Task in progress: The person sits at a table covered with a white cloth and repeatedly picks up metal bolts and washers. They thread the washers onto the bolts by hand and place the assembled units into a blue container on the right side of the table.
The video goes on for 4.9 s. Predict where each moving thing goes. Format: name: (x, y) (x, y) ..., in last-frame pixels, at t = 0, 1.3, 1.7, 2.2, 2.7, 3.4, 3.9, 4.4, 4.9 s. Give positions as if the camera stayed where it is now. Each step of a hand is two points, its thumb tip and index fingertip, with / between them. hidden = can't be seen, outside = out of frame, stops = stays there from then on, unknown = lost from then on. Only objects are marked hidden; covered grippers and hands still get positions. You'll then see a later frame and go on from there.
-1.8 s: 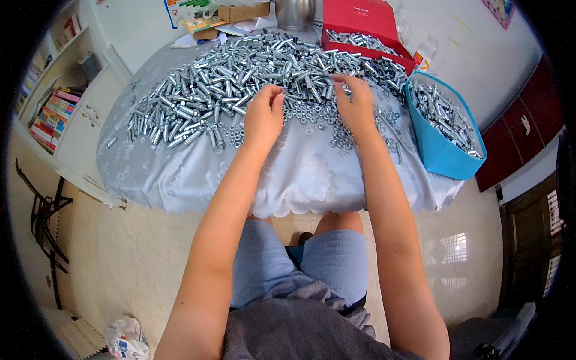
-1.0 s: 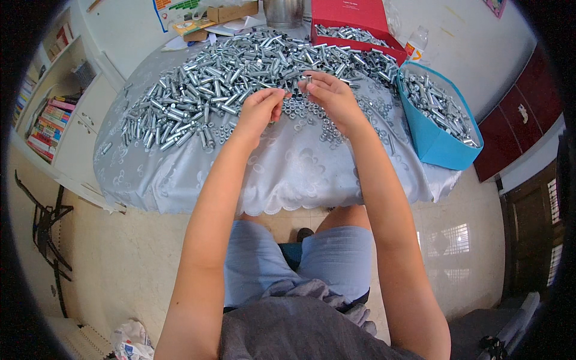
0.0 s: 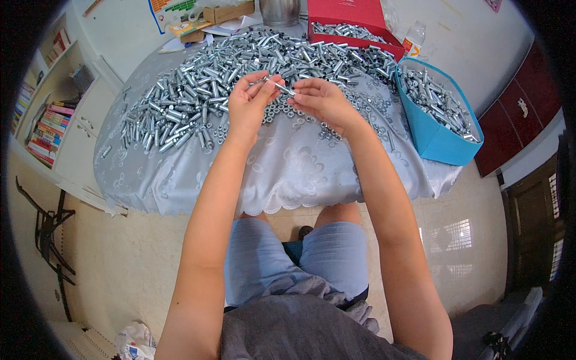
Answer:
silver metal bolt: (268, 81) (288, 91) (267, 85) (285, 93) stops
silver metal sleeve: (286, 90) (291, 91) (260, 88) (273, 93) (280, 95) stops
small metal washer: hidden hidden hidden hidden hidden hidden hidden (301, 109) (296, 92)
left hand: (271, 82)/(269, 74) (286, 87)/(284, 105) (254, 78)/(256, 98) (267, 84)/(265, 101) (275, 89)/(270, 105) stops
right hand: (297, 95)/(295, 88) (298, 86)/(296, 89) (303, 132)/(299, 121) (296, 99)/(294, 96) (296, 93)/(295, 91) (296, 92)/(296, 92) (295, 95)/(294, 96) (306, 110)/(310, 105) (297, 92)/(297, 94)

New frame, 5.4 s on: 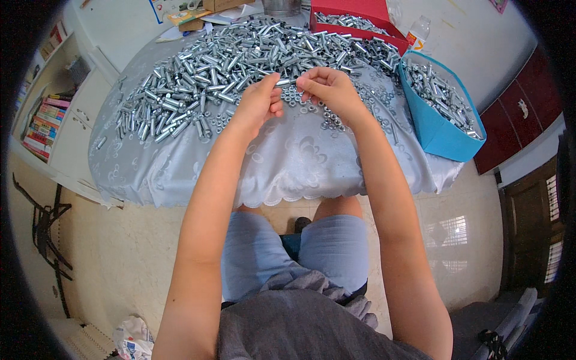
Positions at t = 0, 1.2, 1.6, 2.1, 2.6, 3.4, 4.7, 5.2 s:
small hex nut: hidden (307, 109) (301, 77) (294, 80) (296, 84) (296, 84) (298, 83) hidden
left hand: (279, 75)/(271, 92) (276, 76)/(268, 92) (276, 75)/(268, 92) (278, 74)/(271, 93) (280, 75)/(274, 94) (279, 74)/(272, 93) (286, 78)/(278, 99) (223, 52)/(249, 56)
right hand: (300, 82)/(299, 84) (313, 112)/(317, 104) (304, 83)/(303, 78) (299, 85)/(296, 78) (299, 88)/(299, 87) (298, 92)/(298, 84) (302, 85)/(301, 84) (337, 57)/(335, 65)

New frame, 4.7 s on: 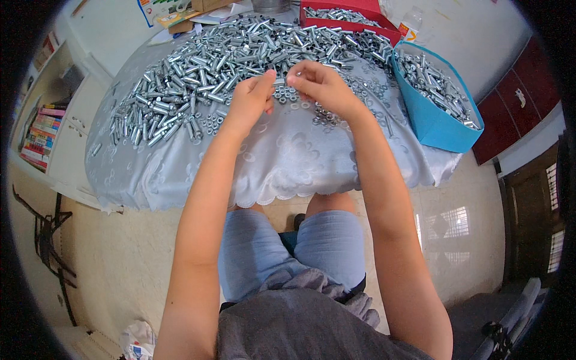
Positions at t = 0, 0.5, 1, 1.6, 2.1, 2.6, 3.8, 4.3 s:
silver metal bolt: hidden hidden hidden hidden (264, 74) (259, 67) (277, 67) (270, 64)
silver metal sleeve: hidden hidden hidden hidden (301, 80) (293, 76) (287, 66) (262, 68)
left hand: (276, 75)/(269, 96) (212, 52)/(238, 54) (236, 82)/(225, 65) (256, 87)/(259, 69) (258, 90)/(265, 77) (262, 69)/(260, 65) (274, 69)/(278, 70) (255, 59)/(251, 86)
right hand: (292, 81)/(292, 79) (328, 51)/(327, 59) (340, 52)/(338, 59) (335, 59)/(336, 63) (304, 85)/(301, 76) (299, 82)/(299, 76) (300, 64)/(297, 61) (293, 84)/(295, 82)

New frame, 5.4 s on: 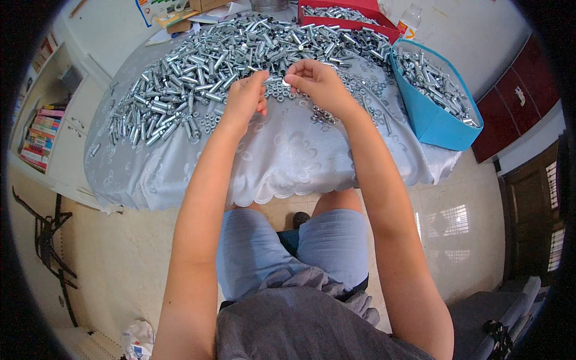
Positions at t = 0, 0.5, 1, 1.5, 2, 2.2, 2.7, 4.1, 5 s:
silver metal bolt: (280, 78) (281, 77) (280, 79) (265, 73) (263, 74) (263, 73) (267, 76) (280, 79) (276, 83)
silver metal sleeve: (272, 79) (274, 79) (274, 79) (259, 75) (257, 77) (257, 76) (260, 79) (272, 80) (272, 84)
small metal washer: hidden hidden hidden hidden hidden hidden (295, 94) (286, 79) (279, 83)
left hand: (267, 71)/(260, 90) (269, 71)/(257, 92) (270, 72)/(259, 91) (257, 68)/(246, 89) (255, 70)/(244, 90) (255, 69)/(243, 90) (259, 72)/(251, 91) (269, 72)/(257, 92) (274, 74)/(264, 92)
right hand: (287, 80)/(287, 79) (286, 75)/(288, 75) (287, 77)/(286, 77) (286, 90)/(286, 85) (291, 96)/(289, 90) (303, 91)/(300, 86) (299, 95)/(300, 92) (287, 79)/(288, 85) (281, 85)/(282, 81)

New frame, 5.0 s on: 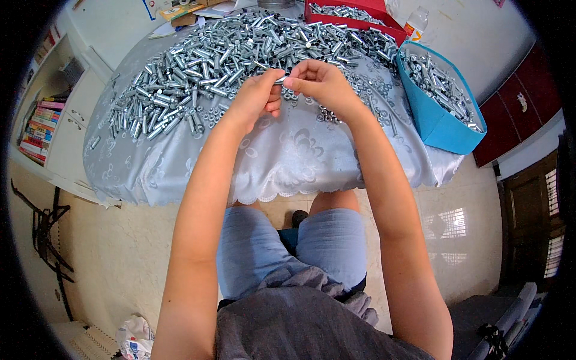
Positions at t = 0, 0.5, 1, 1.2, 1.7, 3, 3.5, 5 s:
silver metal bolt: (284, 79) (280, 74) (277, 69) (283, 72) (281, 73) (283, 76) stops
silver metal sleeve: (280, 80) (274, 76) (269, 71) (274, 74) (276, 75) (280, 76) stops
small hex nut: hidden (292, 95) (293, 72) (292, 67) (289, 72) (290, 76) stops
right hand: (289, 81)/(290, 77) (297, 97)/(298, 90) (294, 80)/(296, 71) (295, 71)/(295, 64) (292, 78)/(290, 66) (291, 81)/(293, 76) (292, 81)/(295, 76) (289, 84)/(297, 92)

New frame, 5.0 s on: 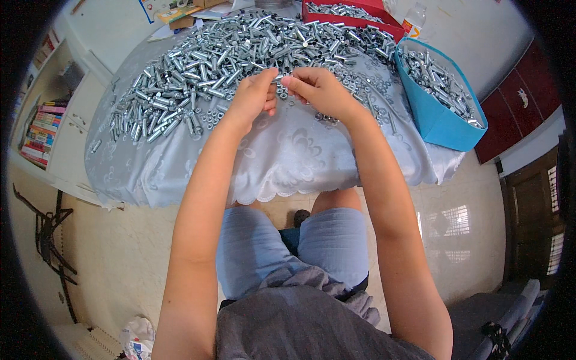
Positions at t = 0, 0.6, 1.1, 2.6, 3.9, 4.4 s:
silver metal sleeve: hidden hidden hidden hidden (300, 72) (284, 70)
left hand: (276, 69)/(270, 88) (282, 73)/(277, 95) (290, 79)/(288, 88) (245, 87)/(248, 72) (248, 66)/(241, 63) (248, 63)/(236, 61)
right hand: (285, 84)/(293, 92) (288, 70)/(307, 91) (308, 50)/(318, 72) (338, 44)/(340, 59) (303, 76)/(306, 71) (288, 77)/(293, 73)

